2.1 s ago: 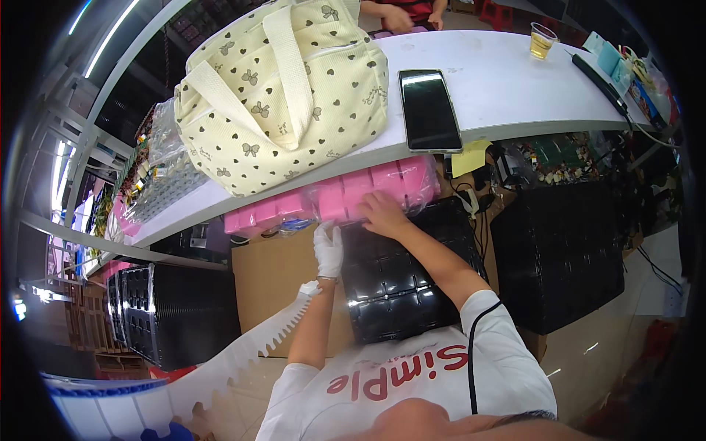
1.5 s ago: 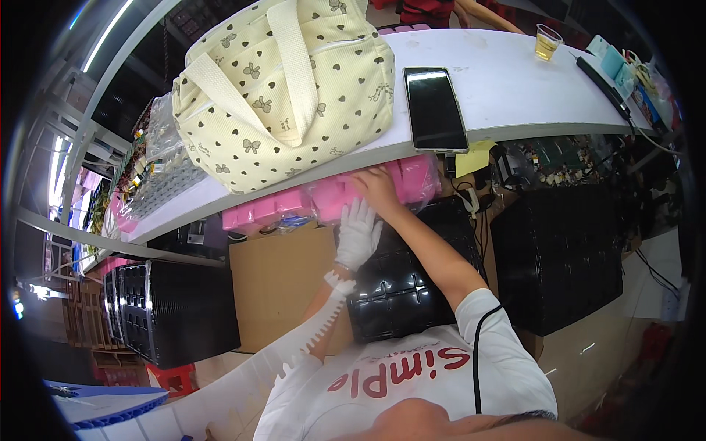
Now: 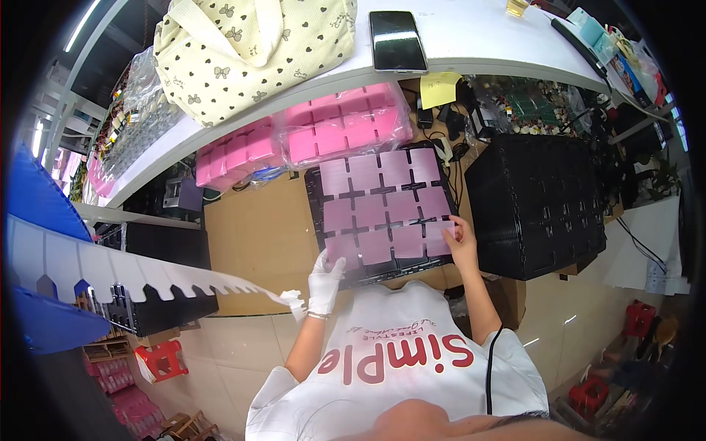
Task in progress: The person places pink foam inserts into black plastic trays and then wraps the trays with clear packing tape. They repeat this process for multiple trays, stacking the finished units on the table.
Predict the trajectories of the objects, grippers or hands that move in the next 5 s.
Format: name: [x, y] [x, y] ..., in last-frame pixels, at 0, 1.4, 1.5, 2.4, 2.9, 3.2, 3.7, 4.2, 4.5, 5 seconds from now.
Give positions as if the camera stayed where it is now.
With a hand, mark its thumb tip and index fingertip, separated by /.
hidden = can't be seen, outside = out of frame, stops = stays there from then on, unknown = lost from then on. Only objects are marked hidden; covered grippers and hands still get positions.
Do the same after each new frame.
pink foam insert sheet: [386, 207] [383, 212] [382, 211] [382, 213] [382, 212] [383, 213] [383, 213] [275, 232] [261, 239] [256, 248]
black plastic tray: [384, 215] [384, 215] [384, 215] [384, 215] [384, 215] [384, 215] [385, 215] [278, 232] [263, 239] [257, 248]
left hand: [343, 260]/[331, 249] [346, 275]/[345, 288] [348, 275]/[346, 287] [344, 198]/[330, 183] [350, 240]/[346, 221] [345, 282]/[340, 268] [342, 271]/[327, 262] [235, 277]/[232, 275] [225, 277]/[222, 278] [316, 260]/[312, 241]
right hand: [442, 233]/[449, 217] [442, 228]/[447, 217] [444, 227]/[450, 216] [411, 176]/[412, 161] [431, 224]/[428, 211] [449, 259]/[451, 246] [463, 237]/[470, 226] [445, 251]/[450, 233] [447, 260]/[448, 243] [417, 252]/[414, 240]

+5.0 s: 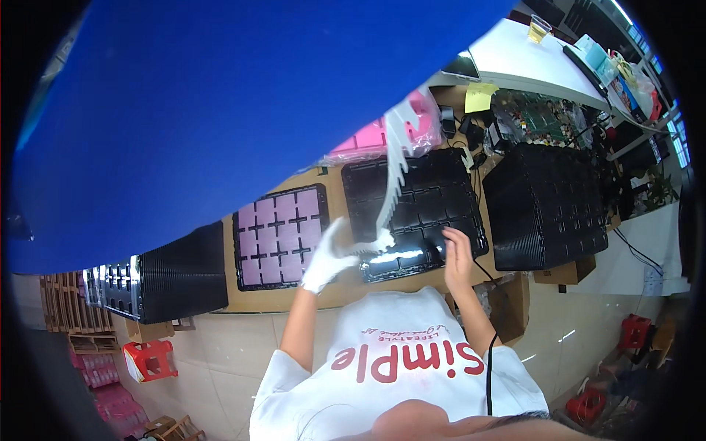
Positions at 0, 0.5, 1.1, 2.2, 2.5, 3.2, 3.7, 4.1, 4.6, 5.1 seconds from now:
long white label backing strip: [395, 171] [274, 189] [266, 180] [258, 168] [262, 159] [243, 180] [215, 257] [249, 329] [252, 325] [254, 324]
left hand: [350, 250]/[345, 233] [401, 257]/[402, 239] [391, 231]/[388, 220] [369, 223]/[369, 217] [348, 218]/[350, 198] [369, 238]/[369, 243] [356, 234]/[357, 238] [360, 240]/[361, 241] stops
right hand: [450, 242]/[447, 232] [390, 259]/[403, 222] [404, 257]/[404, 248] [397, 247]/[400, 222] [391, 252]/[389, 247] [386, 258]/[387, 257] [376, 204]/[379, 203] [356, 178]/[358, 179] [354, 180]/[359, 177] [356, 187]/[357, 181]

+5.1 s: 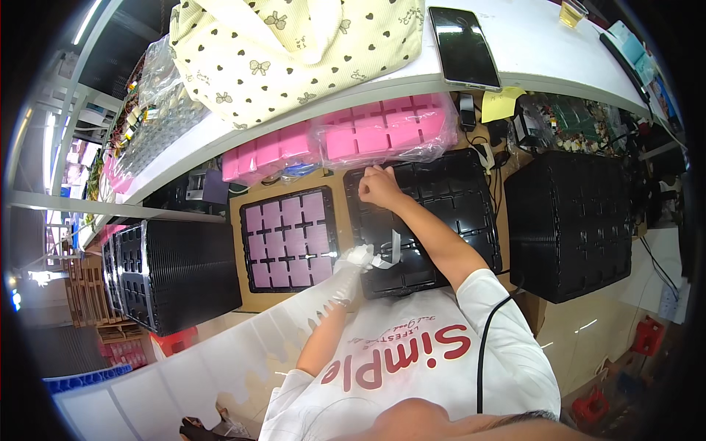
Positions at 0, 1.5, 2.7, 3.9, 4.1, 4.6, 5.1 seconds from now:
long white label backing strip: [259, 340] [234, 319] [235, 310] [219, 240] [225, 229] [220, 237] [224, 236]
left hand: [369, 253]/[369, 254] [382, 245]/[385, 241] [391, 257]/[391, 253] [342, 296]/[343, 295] [342, 292]/[343, 289] [347, 284]/[350, 278] [341, 281]/[344, 274]
right hand: [362, 192]/[363, 185] [457, 163]/[464, 161] [439, 235]/[433, 232] [379, 275]/[381, 271] [379, 274]/[380, 270] [387, 278]/[389, 274] [380, 277]/[383, 277]

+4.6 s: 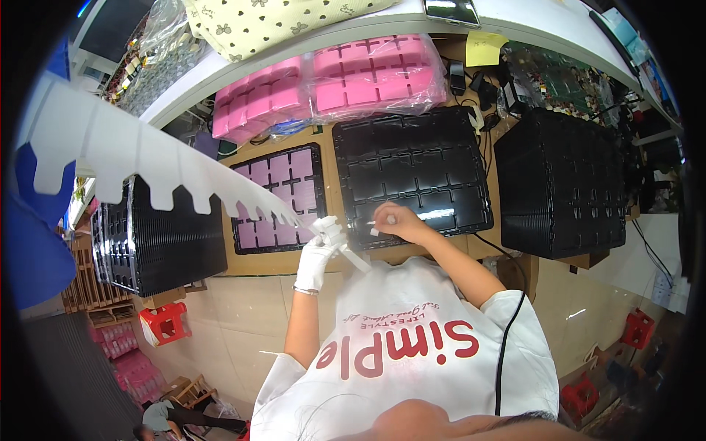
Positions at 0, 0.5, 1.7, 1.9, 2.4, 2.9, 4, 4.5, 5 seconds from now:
long white label backing strip: [210, 182] [215, 183] [213, 165] [213, 163] [216, 161] [247, 189] [263, 205] stops
left hand: [334, 234]/[337, 229] [329, 232]/[332, 227] [332, 237]/[329, 225] [331, 238]/[328, 225] [334, 236]/[332, 224] [393, 225]/[393, 220] [405, 234]/[402, 238] stops
right hand: [376, 231]/[378, 227] [369, 231]/[372, 231] [368, 231]/[373, 222] [369, 233]/[374, 226] [369, 236]/[370, 232] [403, 231]/[405, 228] [472, 213]/[478, 212] [474, 218]/[478, 218] [471, 213]/[477, 212]

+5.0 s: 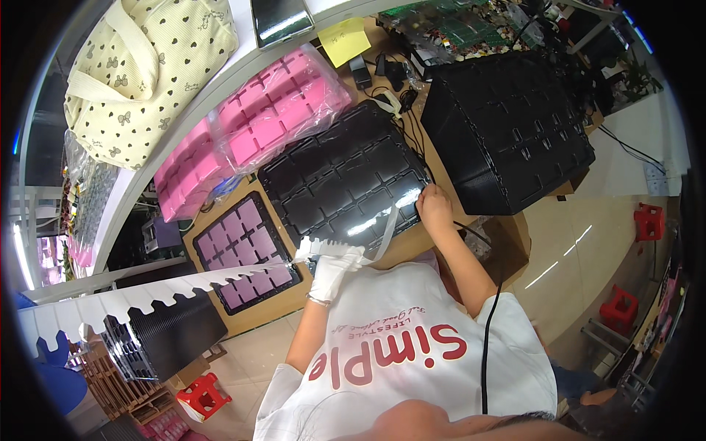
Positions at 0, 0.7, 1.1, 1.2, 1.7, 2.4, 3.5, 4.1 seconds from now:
long white label backing strip: [199, 284] [187, 288] [171, 297] [172, 318] [186, 305] stops
black power cable: [499, 259] [499, 259] [499, 259] [499, 259] [475, 241] [483, 223] [510, 223] [526, 219]
left hand: [358, 250]/[359, 253] [353, 248]/[355, 251] [302, 276]/[299, 272] [292, 289]/[287, 281] [241, 257]/[243, 252] [286, 279]/[285, 282] [352, 290]/[341, 292] [415, 263]/[410, 262]
right hand: [421, 197]/[427, 194] [423, 201]/[425, 198] [452, 266]/[458, 262] [479, 265]/[483, 262] [487, 218]/[486, 222] [437, 239]/[443, 226] [465, 238]/[469, 238] [482, 252]/[485, 250]

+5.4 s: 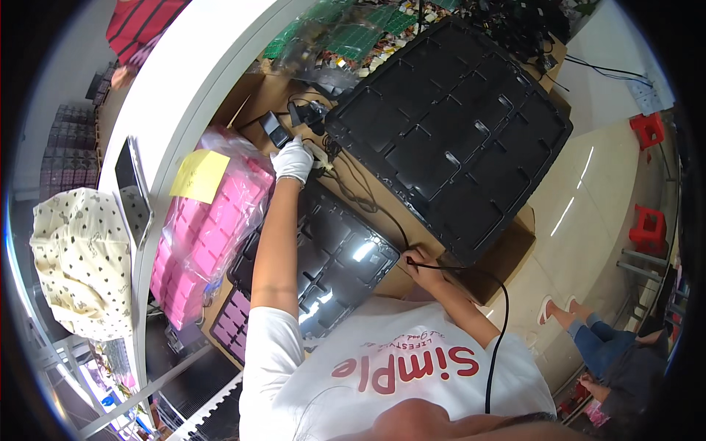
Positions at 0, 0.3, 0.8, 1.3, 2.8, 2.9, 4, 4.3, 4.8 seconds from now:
black power cable: [428, 266] [435, 260] [442, 264] [452, 273] [488, 272] [489, 272] [455, 295] stops
black power adapter: [276, 130] [276, 130] [276, 130] [276, 130] [282, 140] [282, 138] [293, 146] stops
left hand: [306, 144]/[301, 138] [315, 146]/[309, 145] [319, 155]/[317, 149] [334, 165]/[332, 161] [291, 131]/[268, 117] [292, 131]/[269, 117] [312, 191]/[293, 176] [338, 288]/[330, 277] [256, 319]/[244, 320]
right hand: [408, 263]/[406, 256] [417, 261]/[414, 254] [429, 265]/[426, 258] [437, 273]/[435, 264] [451, 280]/[451, 269] [451, 280]/[452, 269] [460, 279]/[463, 270] [405, 315]/[409, 312] [288, 232]/[285, 228]

